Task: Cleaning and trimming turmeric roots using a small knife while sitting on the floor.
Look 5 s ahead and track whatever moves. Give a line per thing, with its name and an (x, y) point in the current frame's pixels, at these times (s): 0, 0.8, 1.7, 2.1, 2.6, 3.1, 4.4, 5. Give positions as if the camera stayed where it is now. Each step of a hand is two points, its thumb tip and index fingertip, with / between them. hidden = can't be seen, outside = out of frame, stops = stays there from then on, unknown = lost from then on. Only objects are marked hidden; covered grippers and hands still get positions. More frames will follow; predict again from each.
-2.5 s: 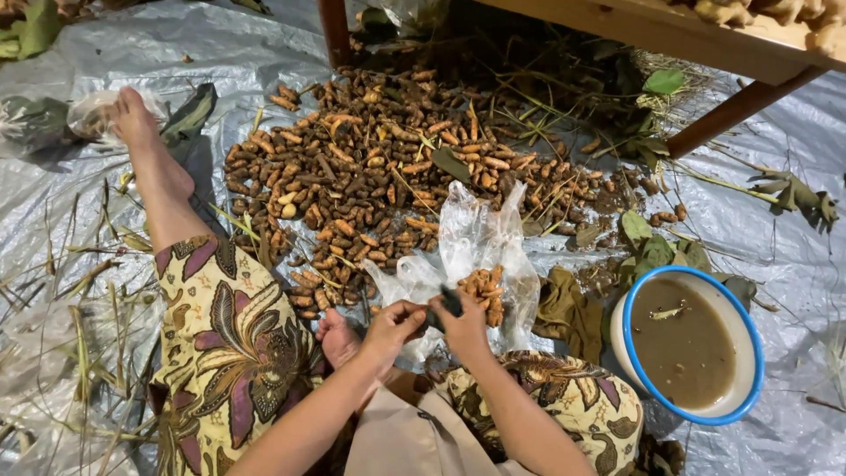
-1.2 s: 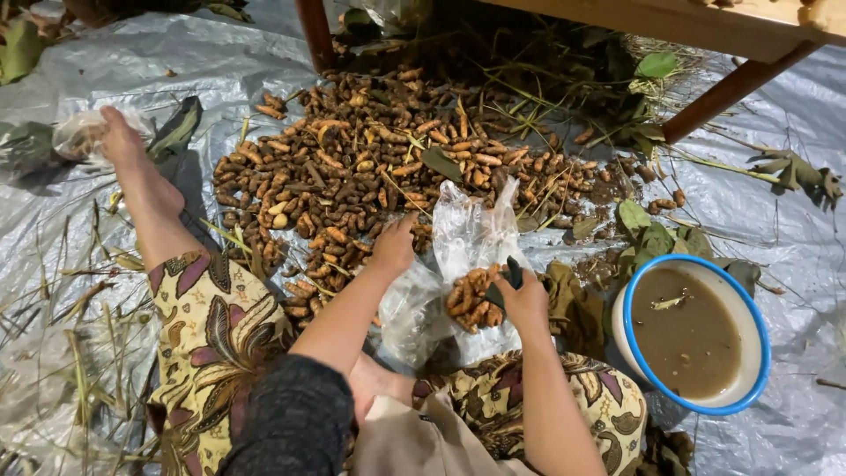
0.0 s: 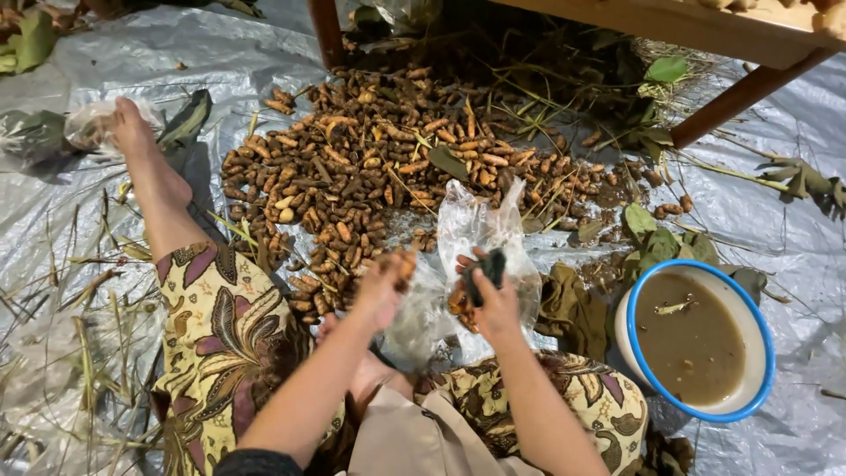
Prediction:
dark green scouring pad: (485, 272) (463, 282) (466, 284) (452, 288) (454, 291) (474, 282) (431, 302) (449, 294)
handful of turmeric roots: (400, 268) (436, 306) (440, 312) (431, 319) (428, 317) (436, 309) (410, 310) (419, 311)
left hand: (396, 257)/(397, 260) (433, 307)/(436, 300) (443, 321)/(442, 298) (425, 311)/(436, 304) (430, 312)/(435, 307) (429, 306)/(429, 333) (413, 309)/(419, 299) (425, 302)/(426, 300)
right hand: (475, 272)/(478, 250) (439, 288)/(458, 284) (451, 281)/(454, 290) (438, 290)/(451, 292) (437, 290)/(451, 293) (451, 285)/(461, 288) (414, 308)/(422, 295) (438, 285)/(444, 293)

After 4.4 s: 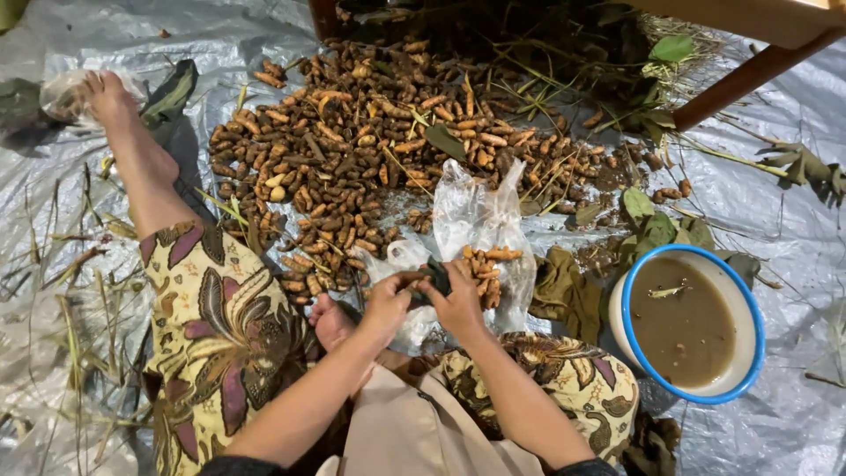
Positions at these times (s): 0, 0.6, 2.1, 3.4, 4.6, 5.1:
dark green scouring pad: (434, 278) (451, 270) (438, 279) (525, 251) (508, 247) (505, 247)
handful of turmeric roots: hidden hidden hidden hidden (362, 216) (338, 219)
left hand: (414, 285)/(421, 275) (427, 278)/(427, 276) (414, 274)/(415, 289) (424, 199)/(450, 182) (372, 220)/(371, 206) (329, 231)/(333, 201)
right hand: (416, 284)/(424, 271) (440, 260)/(446, 269) (415, 286)/(428, 283) (517, 242)/(519, 248) (503, 237)/(503, 241) (497, 237)/(499, 241)

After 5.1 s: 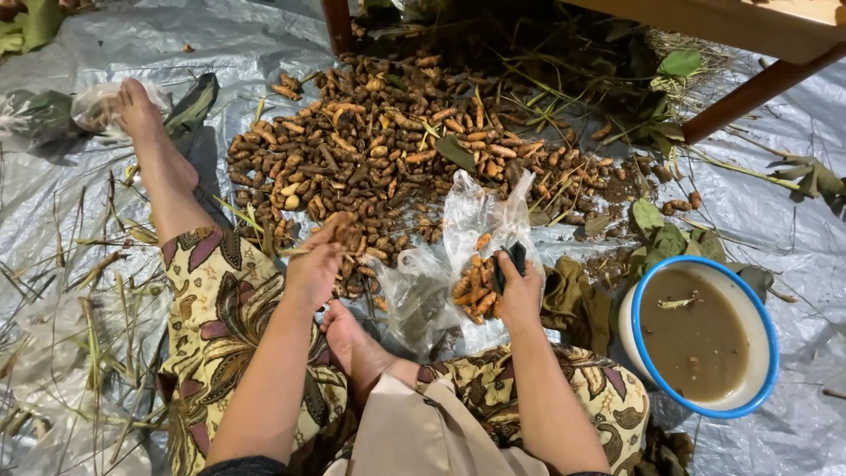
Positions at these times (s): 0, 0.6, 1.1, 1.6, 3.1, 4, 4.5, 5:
dark green scouring pad: (509, 263) (480, 269) (460, 285) (469, 279) (462, 284) (452, 284) (455, 285) (449, 290)
handful of turmeric roots: (344, 234) (384, 260) (430, 288) (371, 259) (425, 292) (421, 304) (417, 298) (424, 318)
left hand: (334, 246)/(339, 217) (364, 252)/(377, 257) (428, 278)/(432, 283) (379, 254)/(372, 253) (433, 292)/(434, 287) (425, 287)/(427, 293) (414, 282)/(419, 297) (425, 290)/(428, 327)
right hand: (502, 253)/(503, 256) (486, 256)/(472, 249) (448, 278)/(450, 290) (450, 277)/(453, 275) (454, 277)/(453, 283) (423, 296)/(438, 278) (439, 280)/(444, 285) (426, 295)/(437, 300)

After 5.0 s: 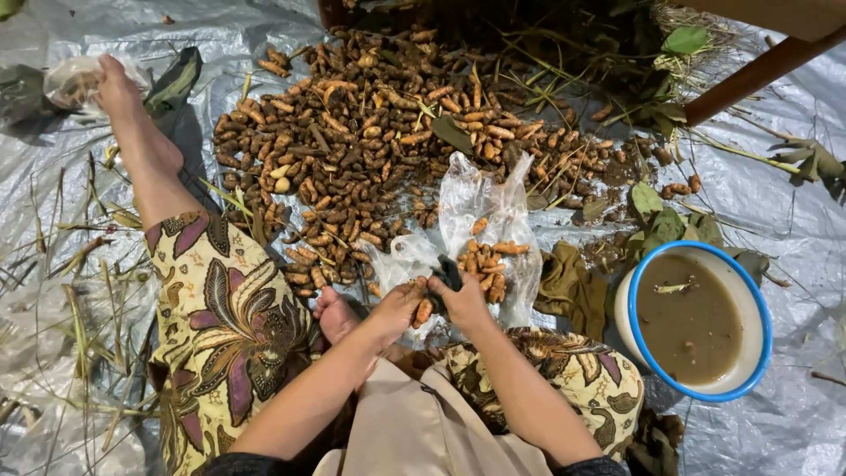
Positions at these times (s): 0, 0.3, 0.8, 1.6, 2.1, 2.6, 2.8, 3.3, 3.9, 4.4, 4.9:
dark green scouring pad: (447, 274) (440, 277) (474, 254) (478, 263) (467, 264) (459, 266) (444, 281) (531, 253) (510, 253) stops
handful of turmeric roots: (422, 301) (413, 288) (413, 279) (419, 274) (423, 282) (422, 291) (416, 291) hidden hidden hidden hidden
left hand: (422, 274)/(425, 310) (414, 265)/(428, 296) (404, 262)/(422, 264) (416, 268)/(418, 265) (435, 278)/(433, 276) (434, 282)/(428, 293) (417, 286)/(417, 303) (343, 236)/(374, 251) (79, 263)/(34, 272) (370, 240)/(372, 224) (374, 248)/(358, 241)
right hand: (424, 278)/(435, 283) (410, 296)/(425, 279) (460, 253)/(468, 253) (481, 247)/(476, 245) (461, 252)/(457, 252) (453, 261)/(443, 267) (423, 280)/(428, 274) (523, 243)/(522, 243) (505, 243)/(509, 244) (509, 245)/(512, 248) (525, 239)/(510, 239)

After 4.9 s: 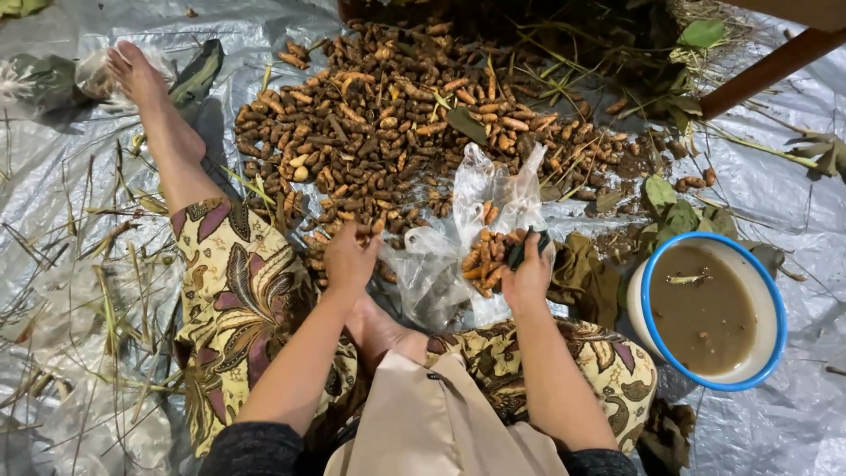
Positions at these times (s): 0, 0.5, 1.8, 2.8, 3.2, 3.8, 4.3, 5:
dark green scouring pad: (527, 247) (448, 268) (456, 267) (455, 265) (479, 256) (515, 238) (441, 269) (455, 267)
turmeric root: (362, 233) (424, 277) (424, 274) (430, 286) (466, 278) hidden hidden hidden
turmeric root: hidden hidden hidden hidden hidden (342, 230) (417, 275) (429, 283)
left hand: (385, 239)/(370, 232) (435, 278)/(436, 278) (435, 270)/(432, 267) (436, 276)/(434, 282) (439, 279)/(428, 263) (351, 233)/(347, 231) (422, 273)/(428, 277) (438, 278)/(438, 277)
right hand: (537, 233)/(521, 233) (438, 268)/(442, 259) (450, 262)/(453, 267) (450, 258)/(453, 273) (467, 258)/(479, 259) (511, 233)/(509, 237) (429, 265)/(440, 265) (452, 259)/(453, 265)

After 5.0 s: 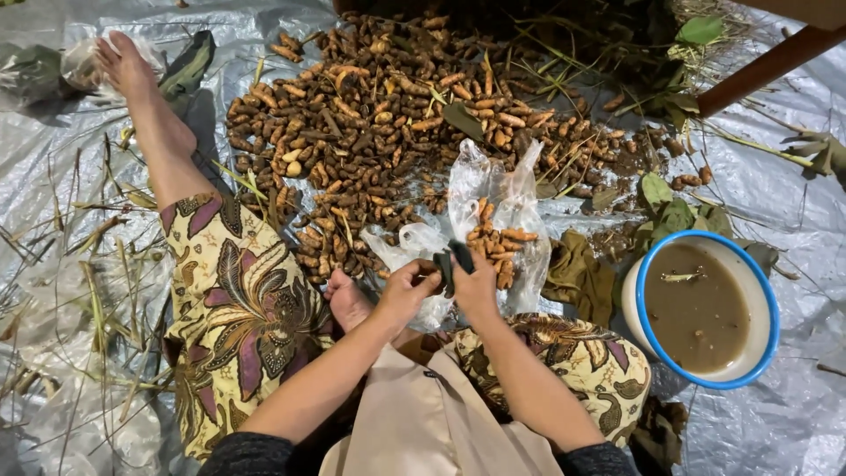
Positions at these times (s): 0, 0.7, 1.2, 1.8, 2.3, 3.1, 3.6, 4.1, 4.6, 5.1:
dark green scouring pad: (455, 262) (455, 260) (523, 232) (514, 230) (514, 231) (470, 254) (472, 255) (463, 254) (530, 242) (522, 242)
turmeric root: hidden hidden hidden hidden (327, 184) (445, 264) (447, 261) (442, 266) hidden hidden
left hand: (437, 272)/(437, 271) (437, 273)/(434, 276) (362, 214)/(364, 209) (344, 195)/(335, 195) (338, 187)/(330, 185) (438, 260)/(444, 257) (440, 265)/(443, 262) (443, 269)/(443, 265) (346, 205)/(347, 194) (319, 208)/(311, 202)
right hand: (451, 253)/(452, 259) (441, 268)/(452, 273) (519, 226)/(521, 233) (509, 224)/(511, 232) (514, 225)/(513, 229) (462, 246)/(457, 255) (472, 242)/(460, 251) (454, 251)/(456, 261) (524, 233)/(523, 241) (521, 232)/(522, 238)

